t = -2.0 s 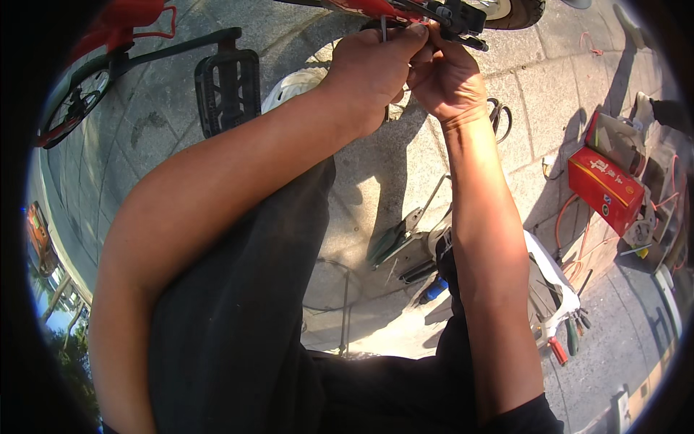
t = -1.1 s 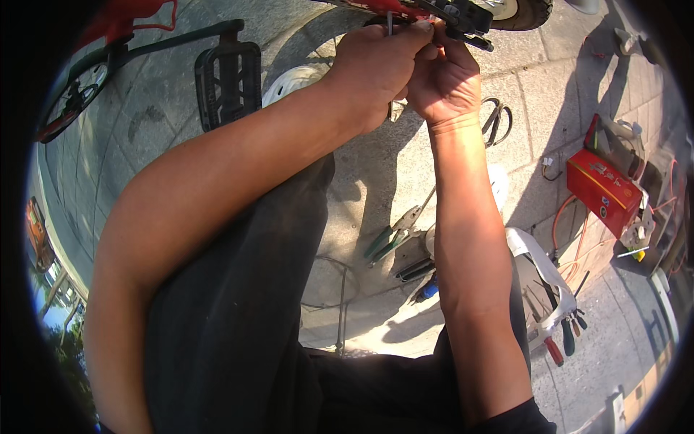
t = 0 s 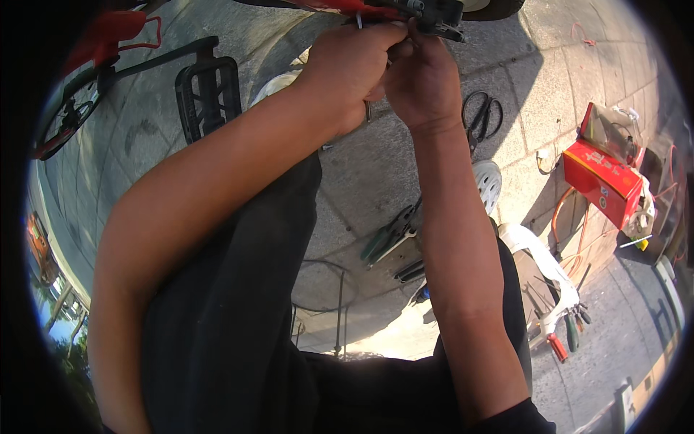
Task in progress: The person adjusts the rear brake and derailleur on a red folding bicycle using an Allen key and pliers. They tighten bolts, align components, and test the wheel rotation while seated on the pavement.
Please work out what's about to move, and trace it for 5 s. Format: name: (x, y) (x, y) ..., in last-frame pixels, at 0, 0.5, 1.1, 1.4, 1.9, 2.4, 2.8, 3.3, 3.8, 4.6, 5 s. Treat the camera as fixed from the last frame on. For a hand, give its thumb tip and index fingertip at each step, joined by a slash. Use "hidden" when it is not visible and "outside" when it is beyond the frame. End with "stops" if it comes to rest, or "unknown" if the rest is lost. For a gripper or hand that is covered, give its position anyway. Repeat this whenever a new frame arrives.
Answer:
silver Allen key: (363, 63) (368, 64) (367, 65) (368, 67) (369, 67) (344, 69) (324, 96) (330, 94) (364, 82) (428, 119) (340, 95)
left hand: (396, 26)/(402, 47) (398, 26)/(407, 45) (397, 26)/(406, 47) (399, 30)/(407, 47) (398, 32)/(408, 46) (377, 30)/(387, 40) (350, 61)/(364, 70) (359, 82)/(368, 93) (411, 103)/(411, 85) (395, 120)/(432, 80) (349, 104)/(331, 101)
right hand: (419, 28)/(406, 20) (420, 25)/(408, 15) (416, 29)/(393, 15) (419, 31)/(394, 15) (426, 29)/(398, 15) (423, 54)/(420, 69) (381, 35)/(382, 34) (369, 22)/(359, 20) (356, 21)/(358, 24) (450, 145)/(443, 136) (409, 50)/(404, 46)

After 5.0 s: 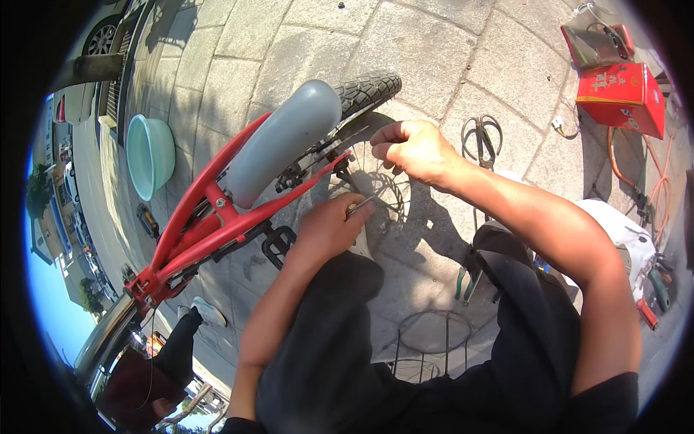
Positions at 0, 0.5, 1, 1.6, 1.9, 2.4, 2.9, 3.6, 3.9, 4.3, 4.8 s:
black disc brake caliper: (291, 176) hidden hidden hidden hidden hidden hidden hidden hidden hidden (325, 201)
left hand: (368, 209)/(360, 208) (363, 165)/(379, 163) (366, 162)/(371, 160) (364, 161)/(368, 159) (364, 160)/(370, 156) (369, 161)/(373, 161) (390, 198)/(386, 200) (310, 183)/(290, 175) (305, 175)/(293, 167) (303, 164)/(284, 157) (339, 196)/(327, 192)
right hand: (377, 151)/(376, 145) (360, 139)/(363, 143) (356, 137)/(358, 145) (361, 145)/(361, 150) (362, 142)/(360, 152) (378, 138)/(374, 152) (406, 186)/(408, 186) (385, 193)/(390, 191) (364, 195)/(367, 188) (430, 244)/(438, 235) (425, 241)/(425, 217)

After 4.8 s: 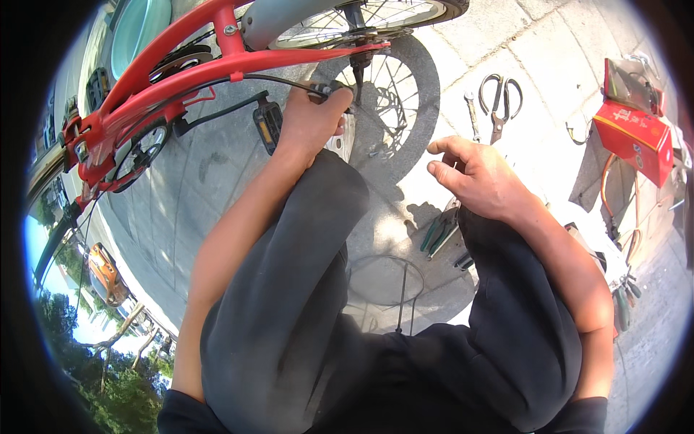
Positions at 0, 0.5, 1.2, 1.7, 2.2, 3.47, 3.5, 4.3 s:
black disc brake caliper: (331, 93) (410, 76) (411, 40) (406, 33) (418, 53) (444, 18) (449, 15) (439, 13)
left hand: (348, 93)/(332, 89) (410, 98)/(412, 87) (401, 127)/(405, 117) (313, 255)/(313, 252) (329, 289)/(329, 286) (413, 66)/(419, 60) (414, 65)/(421, 60) (417, 46)/(416, 40)
right hand: (432, 167)/(435, 145) (431, 97)/(430, 48) (437, 54)/(428, 18) (439, 46)/(439, 31) (434, 67)/(434, 38) (448, 30)/(446, 0) (453, 29)/(449, 1) (454, 19)/(444, 3)

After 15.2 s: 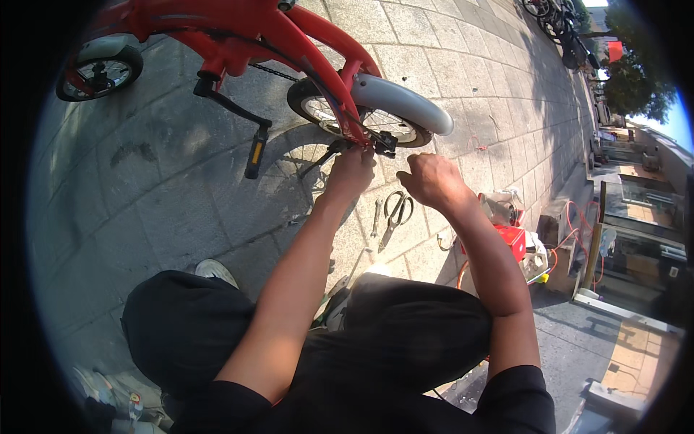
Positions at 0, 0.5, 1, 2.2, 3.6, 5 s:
left hand: (374, 150)/(373, 159) (366, 148)/(361, 153) (334, 199)/(325, 175) (324, 233)/(332, 197) (290, 220)/(287, 218) (349, 198)/(349, 193)
right hand: (400, 175)/(416, 172) (355, 212)/(359, 209) (303, 243)/(300, 238) (300, 259)/(290, 251) (351, 198)/(346, 197) (346, 184)/(341, 181)

